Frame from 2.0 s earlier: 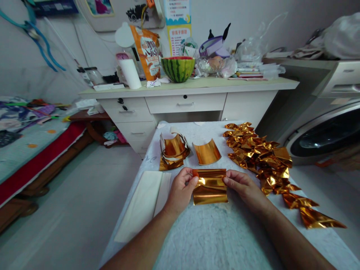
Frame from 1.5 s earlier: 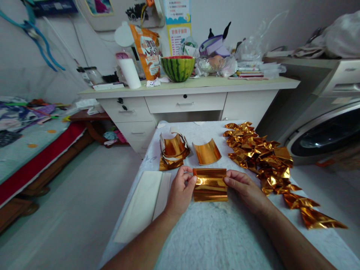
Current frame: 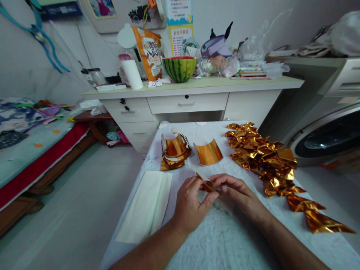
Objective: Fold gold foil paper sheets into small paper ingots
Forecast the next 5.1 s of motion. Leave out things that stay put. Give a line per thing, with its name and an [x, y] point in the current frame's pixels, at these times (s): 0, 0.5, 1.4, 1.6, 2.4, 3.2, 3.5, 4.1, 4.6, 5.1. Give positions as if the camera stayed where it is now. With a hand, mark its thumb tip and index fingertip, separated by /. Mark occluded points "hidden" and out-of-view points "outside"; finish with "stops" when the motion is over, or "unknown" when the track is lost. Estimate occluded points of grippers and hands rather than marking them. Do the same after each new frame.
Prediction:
gold foil sheet with white backing: [207, 185] [207, 175] [209, 189] [209, 190] [215, 192] [214, 190] [215, 190] [211, 188] stops
left hand: [215, 192]/[210, 188] [198, 183]/[196, 191] [196, 186]/[196, 174] [197, 188]/[200, 181] [205, 198]/[218, 192] [214, 201]/[215, 192] [212, 204]/[217, 196] [204, 192]/[206, 192] stops
right hand: [223, 187]/[216, 188] [226, 177]/[227, 177] [220, 186]/[223, 180] [220, 187]/[221, 182] [234, 199]/[223, 197] [223, 191]/[222, 195] [226, 193]/[221, 192] [221, 188]/[224, 191] [221, 186]/[222, 184] [219, 187]/[221, 184]

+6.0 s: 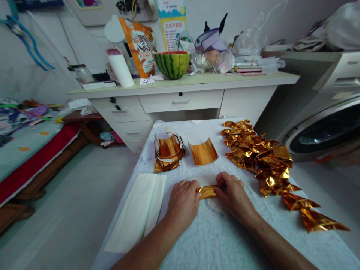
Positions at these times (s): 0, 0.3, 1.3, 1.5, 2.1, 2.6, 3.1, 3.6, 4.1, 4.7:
left hand: [197, 194]/[198, 194] [197, 194]/[198, 194] [197, 192]/[196, 195] [196, 191]/[195, 195] [195, 192]/[193, 195] [195, 192]/[193, 195] [195, 192]/[194, 192] [207, 197]/[211, 193] [205, 197]/[211, 194] [200, 192]/[205, 186]

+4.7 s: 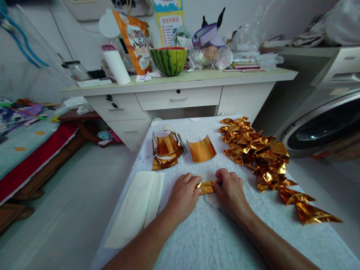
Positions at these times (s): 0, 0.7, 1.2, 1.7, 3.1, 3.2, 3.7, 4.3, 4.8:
left hand: [199, 189]/[203, 182] [197, 187]/[199, 188] [197, 189]/[199, 189] [192, 194]/[197, 187] [184, 195]/[197, 187] [186, 195]/[197, 188] [198, 196]/[197, 190] [196, 185]/[196, 188] [194, 188]/[204, 182]
right hand: [215, 183]/[215, 179] [215, 182]/[214, 179] [212, 182]/[209, 188] [200, 189]/[208, 186] [223, 185]/[221, 180] [226, 185]/[223, 183] [212, 190]/[207, 189] [217, 186]/[214, 189] [212, 190]/[212, 190]

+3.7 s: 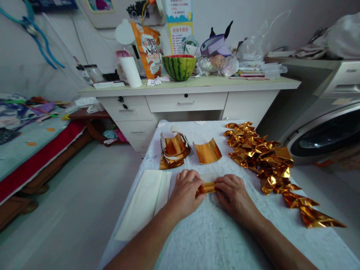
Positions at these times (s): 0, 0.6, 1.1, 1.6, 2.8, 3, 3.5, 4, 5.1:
gold foil sheet with white backing: [208, 186] [211, 184] [213, 182] [211, 194] stops
left hand: [204, 196]/[203, 190] [202, 185]/[202, 188] [201, 187]/[211, 182] [206, 196]/[209, 200] [212, 202]/[211, 206] [211, 201]/[211, 206] [209, 200]/[209, 204] [210, 198]/[210, 203] [210, 200]/[210, 200]
right hand: [218, 191]/[213, 190] [222, 187]/[220, 189] [219, 190]/[218, 190] [222, 203]/[218, 203] [220, 202]/[220, 205] [220, 200]/[221, 205] [218, 199]/[221, 204] [218, 197]/[220, 202] [217, 197]/[218, 199]

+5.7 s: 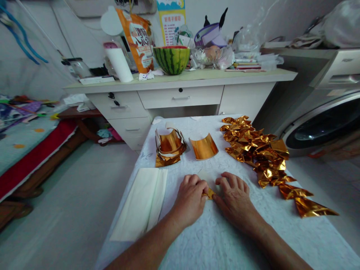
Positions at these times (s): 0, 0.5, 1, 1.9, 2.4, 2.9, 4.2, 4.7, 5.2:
gold foil sheet with white backing: [210, 190] [212, 190] [210, 190] [206, 192] [207, 178] [204, 178] [207, 182] stops
left hand: [203, 196]/[207, 196] [203, 196]/[206, 197] [200, 199]/[205, 197] [199, 186]/[201, 183] [199, 180]/[197, 181] [200, 186]/[198, 172] [205, 200]/[209, 192] [205, 196]/[207, 201] [205, 199]/[211, 199]
right hand: [217, 194]/[216, 185] [226, 194]/[220, 181] [215, 194]/[219, 187] [217, 195]/[215, 181] [230, 182]/[232, 181] [217, 195]/[212, 178] [212, 193]/[207, 193] [215, 191]/[209, 187] [216, 191]/[208, 182]

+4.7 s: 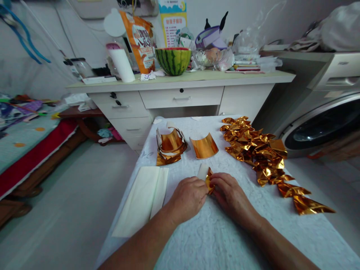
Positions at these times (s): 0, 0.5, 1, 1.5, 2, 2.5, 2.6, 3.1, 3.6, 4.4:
left hand: [206, 194]/[207, 199] [205, 197]/[211, 197] [204, 196]/[207, 195] [207, 196]/[209, 199] [207, 198]/[207, 198] [207, 194]/[209, 200] [207, 195]/[209, 200] [205, 195]/[207, 197] [201, 197]/[201, 199] [200, 193]/[199, 199]
right hand: [215, 190]/[210, 185] [216, 189]/[208, 180] [212, 190]/[207, 192] [214, 192]/[208, 192] [211, 192]/[207, 193] [212, 192]/[207, 193] [212, 192]/[208, 193] [211, 192]/[206, 192] [212, 193]/[208, 194] [207, 188]/[209, 191]

